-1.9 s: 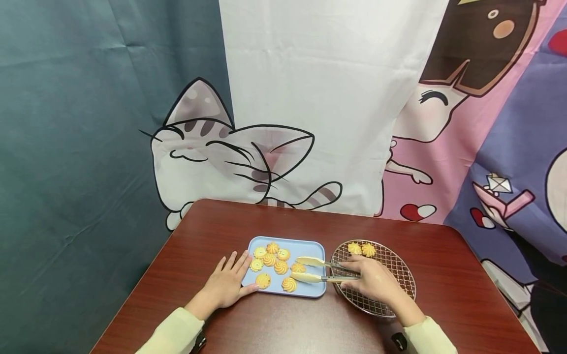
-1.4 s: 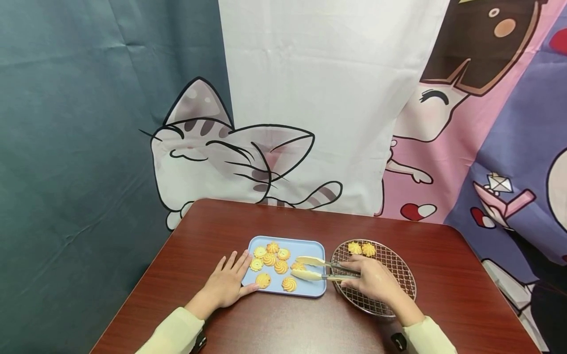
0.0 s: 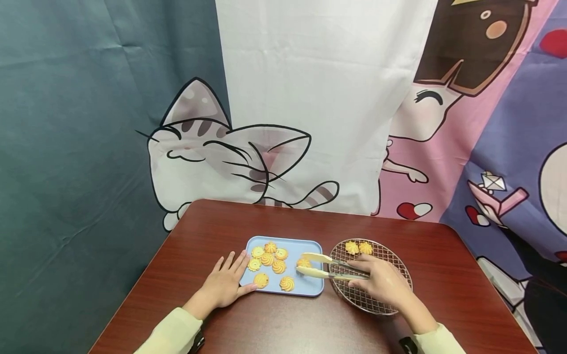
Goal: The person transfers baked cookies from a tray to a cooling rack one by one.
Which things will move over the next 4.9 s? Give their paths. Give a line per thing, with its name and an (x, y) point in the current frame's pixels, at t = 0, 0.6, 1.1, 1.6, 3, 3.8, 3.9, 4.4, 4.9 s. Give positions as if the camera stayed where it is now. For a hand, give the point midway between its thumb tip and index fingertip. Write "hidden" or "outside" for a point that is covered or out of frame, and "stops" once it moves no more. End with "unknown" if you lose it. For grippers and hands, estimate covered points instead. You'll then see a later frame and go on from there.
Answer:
metal tongs with yellow tips: (336, 269) (346, 270) (356, 273) (368, 274) (402, 276) (415, 271) (415, 269) (416, 268) (404, 272)
golden swirl cookie: (304, 264) (314, 262) (322, 263) (334, 263) (367, 262) (383, 257) stops
right hand: (348, 275) (359, 277) (369, 279) (382, 282) (414, 287) (428, 283) (429, 283) (429, 282) (416, 281)

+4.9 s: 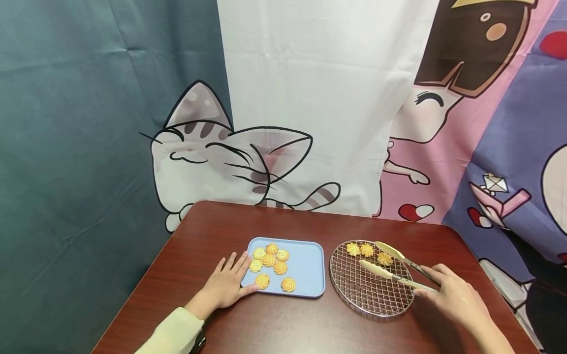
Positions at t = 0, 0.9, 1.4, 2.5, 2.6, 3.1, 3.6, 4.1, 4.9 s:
metal tongs with yellow tips: (406, 273) (375, 278) (356, 282) (330, 280) (330, 280) (325, 280) stops
right hand: (417, 282) (388, 285) (368, 289) (343, 285) (341, 285) (335, 285) stops

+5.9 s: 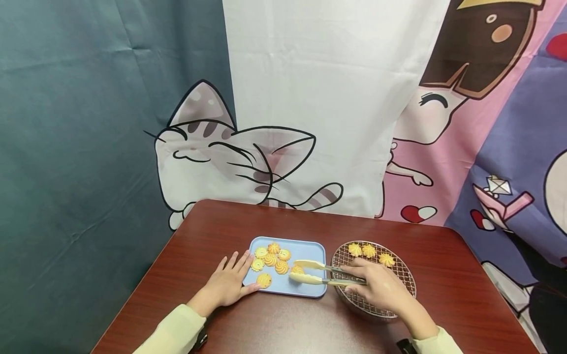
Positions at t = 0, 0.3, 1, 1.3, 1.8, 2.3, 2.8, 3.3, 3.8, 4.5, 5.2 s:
metal tongs with yellow tips: (330, 275) (334, 275) (353, 278) (363, 279) (377, 280) (387, 282) (395, 282) (401, 280) (403, 277) stops
golden swirl cookie: (298, 271) (302, 270) (319, 269) (327, 269) (341, 268) (352, 269) (361, 269) (367, 268) (371, 265) stops
right hand: (342, 280) (347, 281) (366, 284) (376, 286) (389, 288) (402, 291) (410, 292) (416, 290) (418, 288) stops

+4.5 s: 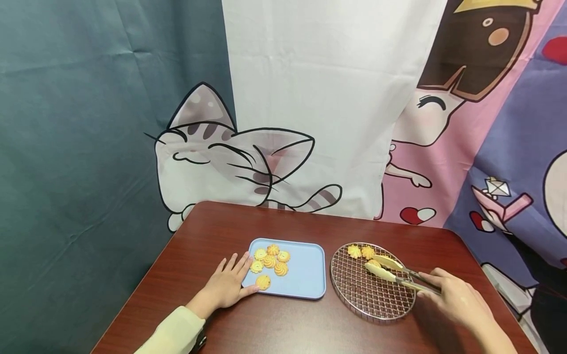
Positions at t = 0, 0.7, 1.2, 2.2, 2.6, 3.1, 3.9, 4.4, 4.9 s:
metal tongs with yellow tips: (405, 276) (405, 278) (405, 277) (371, 273) (358, 275) (344, 278) (330, 276) (322, 277) (315, 277)
right hand: (420, 287) (420, 290) (420, 289) (385, 281) (371, 283) (357, 286) (342, 283) (333, 281) (326, 282)

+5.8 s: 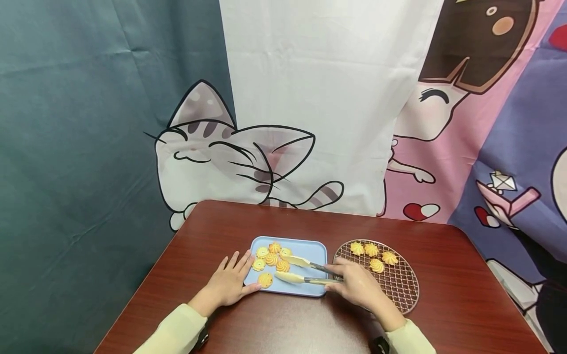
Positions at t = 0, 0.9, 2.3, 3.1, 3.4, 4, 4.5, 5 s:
metal tongs with yellow tips: (313, 273) (315, 273) (341, 276) (361, 276) (367, 277) (381, 278) (387, 279) (389, 278)
golden swirl cookie: (283, 266) (285, 266) (308, 263) (328, 262) (335, 262) (349, 261) (357, 262) (360, 262)
right hand: (323, 280) (326, 281) (353, 285) (375, 288) (383, 289) (397, 291) (403, 291) (405, 290)

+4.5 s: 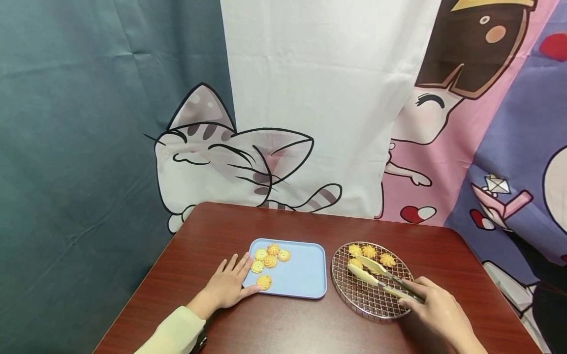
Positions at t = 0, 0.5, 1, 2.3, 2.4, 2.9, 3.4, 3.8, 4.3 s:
metal tongs with yellow tips: (385, 280) (387, 279) (387, 278) (361, 270) (359, 270) (347, 267) (335, 266) (327, 265) (318, 264)
right hand: (401, 292) (403, 291) (403, 291) (374, 278) (372, 277) (360, 275) (348, 272) (339, 271) (329, 268)

